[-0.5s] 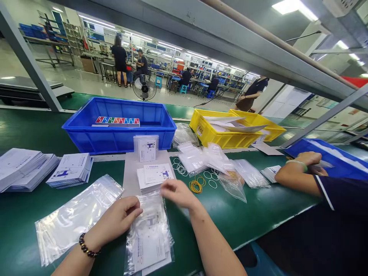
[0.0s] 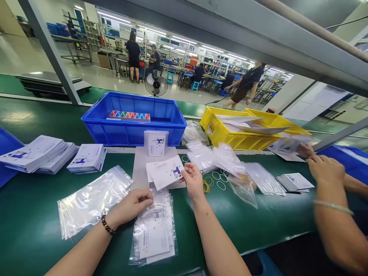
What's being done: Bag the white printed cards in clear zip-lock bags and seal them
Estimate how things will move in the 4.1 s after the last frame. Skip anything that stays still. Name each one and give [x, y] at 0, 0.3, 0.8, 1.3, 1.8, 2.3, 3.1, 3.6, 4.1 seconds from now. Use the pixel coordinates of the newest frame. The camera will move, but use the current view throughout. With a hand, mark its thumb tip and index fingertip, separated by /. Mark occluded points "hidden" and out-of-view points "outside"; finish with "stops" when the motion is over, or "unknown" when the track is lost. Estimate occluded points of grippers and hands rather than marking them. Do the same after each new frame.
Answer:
white printed card: [167, 172] [155, 214] [155, 228] [151, 231] [151, 227] [151, 230] [153, 221] hidden hidden
clear zip-lock bag: hidden hidden hidden hidden hidden hidden [99, 194] [155, 225] [155, 217]
left hand: [153, 199]/[152, 205] [155, 196]/[154, 202] [156, 194]/[152, 199] [156, 196]/[153, 201] [152, 193]/[150, 198] [153, 195]/[153, 202] [110, 193]/[105, 201] [160, 198]/[155, 208] [154, 193]/[147, 198]
right hand: [182, 169]/[184, 164] [166, 189]/[165, 191] [161, 198]/[157, 190] [155, 196]/[159, 200] [160, 194]/[161, 195] [157, 194]/[158, 200] [159, 193]/[156, 197] [158, 195]/[151, 187] [143, 207]/[146, 190]

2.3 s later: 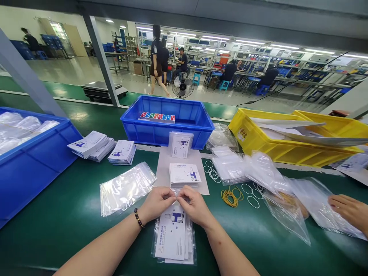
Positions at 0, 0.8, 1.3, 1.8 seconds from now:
white printed card: [171, 232] [174, 223] hidden hidden
clear zip-lock bag: hidden [129, 185] [175, 226] [175, 218]
left hand: [175, 197]/[174, 203] [137, 186]/[132, 192] [182, 201]/[175, 210] [176, 195]/[169, 197]
right hand: [179, 196]/[179, 203] [181, 195]/[177, 199] [179, 197]/[173, 188] [165, 206]/[168, 190]

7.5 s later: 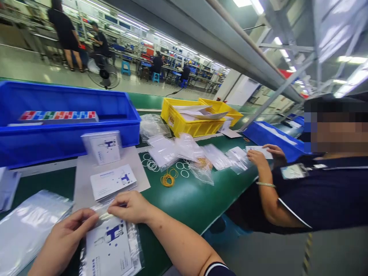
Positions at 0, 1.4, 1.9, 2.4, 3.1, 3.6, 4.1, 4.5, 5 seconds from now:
white printed card: [108, 247] [103, 262] [109, 266] [109, 266] hidden hidden hidden hidden hidden
clear zip-lock bag: hidden outside [53, 245] [98, 236] [100, 259] [92, 265] [89, 268] [93, 266] [95, 262]
white printed card: [113, 181] [113, 181] [113, 181] [113, 181] [113, 181] [113, 181] [113, 181] [116, 179] [112, 198]
right hand: [106, 213]/[107, 216] [78, 265]/[81, 232] [85, 242]/[88, 232] [100, 210]/[94, 209] [101, 220]/[100, 223] [94, 225]/[95, 214] [110, 217]/[117, 220] [131, 178]/[132, 171] [130, 181]/[129, 178]

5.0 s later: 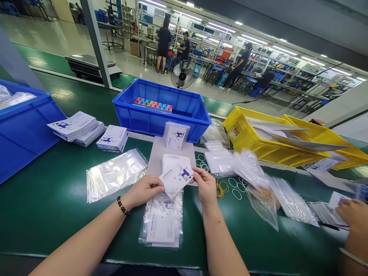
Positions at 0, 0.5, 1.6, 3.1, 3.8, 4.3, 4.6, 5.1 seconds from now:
white printed card: [177, 177] [169, 201] [164, 215] [162, 216] [162, 215] [164, 215] [164, 218] [164, 218]
left hand: [165, 188]/[166, 193] [168, 189]/[167, 194] [166, 180]/[159, 185] [166, 183]/[165, 188] [164, 183]/[162, 189] [164, 184]/[162, 190] [165, 186]/[164, 191] [148, 166]/[148, 165]
right hand: [193, 172]/[191, 169] [182, 182]/[179, 183] [173, 184]/[176, 189] [172, 186]/[172, 190] [173, 185]/[173, 188] [173, 185]/[173, 186] [171, 186]/[171, 191] [174, 183]/[171, 178]

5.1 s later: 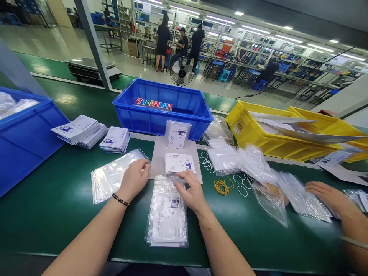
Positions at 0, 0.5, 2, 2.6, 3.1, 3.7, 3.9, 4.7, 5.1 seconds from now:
clear zip-lock bag: [118, 176] [134, 173] [163, 213] [167, 214] [166, 219] [167, 212] stops
white printed card: [180, 163] [180, 163] [180, 163] [181, 163] [176, 190] [167, 217] [166, 217] [170, 212] [170, 212]
clear zip-lock bag: hidden hidden hidden hidden hidden hidden [121, 175] [121, 173] [138, 182]
left hand: [150, 166]/[150, 165] [147, 170]/[147, 166] [164, 185]/[166, 184] [164, 188]/[162, 193] [169, 189]/[168, 194] [171, 184]/[165, 188] [171, 185]/[165, 188] [135, 169]/[129, 174] [148, 177]/[143, 184]
right hand: [177, 182]/[174, 177] [174, 180]/[170, 179] [173, 187]/[171, 193] [194, 166]/[199, 160] [186, 175]/[184, 176] [174, 188]/[173, 183] [174, 186]/[178, 189] [181, 178]/[176, 176] [171, 184]/[167, 181]

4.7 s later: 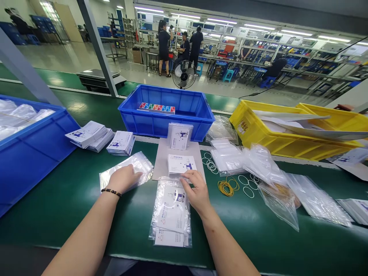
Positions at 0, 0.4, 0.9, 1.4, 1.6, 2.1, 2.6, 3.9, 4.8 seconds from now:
clear zip-lock bag: [127, 173] [142, 182] [166, 205] [166, 204] [165, 204] [168, 207] stops
white printed card: [182, 164] [182, 164] [182, 164] [182, 164] [182, 164] [182, 164] [189, 162] [166, 217] [167, 216]
left hand: [140, 170]/[134, 175] [151, 177]/[147, 184] [173, 176]/[171, 188] [172, 187]/[165, 195] [167, 178]/[161, 188] [167, 189]/[162, 192] [170, 189]/[169, 193] [175, 186]/[173, 190] [174, 186]/[173, 190]
right hand: [183, 178]/[179, 176] [173, 183]/[169, 181] [178, 185]/[169, 177] [181, 179]/[178, 186] [172, 184]/[171, 180] [181, 186]/[184, 192] [200, 163]/[203, 157] [176, 187]/[178, 191] [177, 186]/[178, 191]

